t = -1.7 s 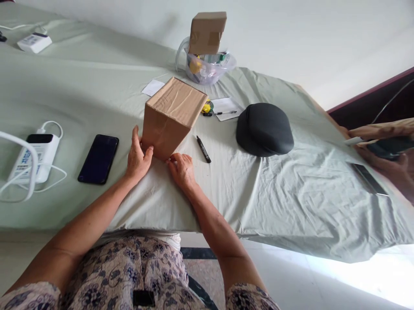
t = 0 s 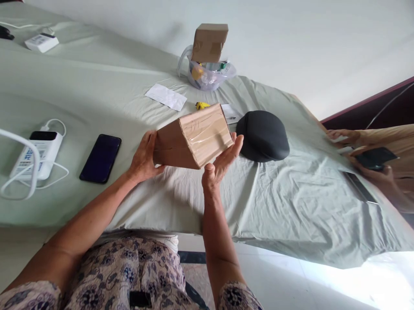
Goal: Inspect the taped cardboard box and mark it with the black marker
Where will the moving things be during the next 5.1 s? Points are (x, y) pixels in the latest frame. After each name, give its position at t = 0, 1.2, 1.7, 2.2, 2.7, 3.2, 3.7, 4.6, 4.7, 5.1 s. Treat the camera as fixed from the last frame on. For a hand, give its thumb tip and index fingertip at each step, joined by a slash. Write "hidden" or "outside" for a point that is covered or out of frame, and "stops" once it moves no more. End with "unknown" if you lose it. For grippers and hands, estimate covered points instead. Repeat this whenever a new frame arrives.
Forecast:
taped cardboard box: (193, 138) (178, 138) (176, 135) (173, 133) (172, 131) (167, 126) (163, 124) (162, 123) (163, 124) (163, 120)
black marker: (204, 152) (204, 152) (204, 152) (204, 152) (204, 152) (204, 152) (192, 154) (192, 166) (197, 162) (197, 162)
right hand: (206, 163)/(241, 136) (204, 152)/(206, 150) (192, 154)/(199, 147) (185, 153)/(194, 147) (184, 154)/(193, 148) (188, 151)/(189, 144) (195, 153)/(192, 149) (182, 158)/(181, 160) (189, 156)/(187, 156) (187, 155)/(185, 157)

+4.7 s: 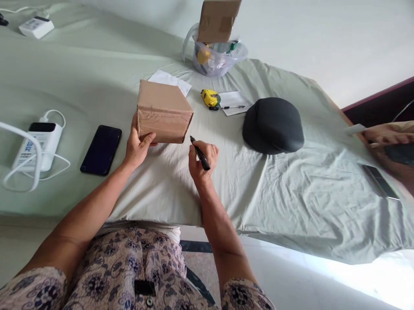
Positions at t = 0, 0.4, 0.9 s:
black marker: (200, 153) (199, 155) (204, 146)
left hand: (157, 133)/(139, 111) (157, 134)/(143, 117) (138, 132)/(124, 108)
right hand: (191, 147)/(189, 148) (189, 146)/(187, 148) (191, 149)/(202, 136)

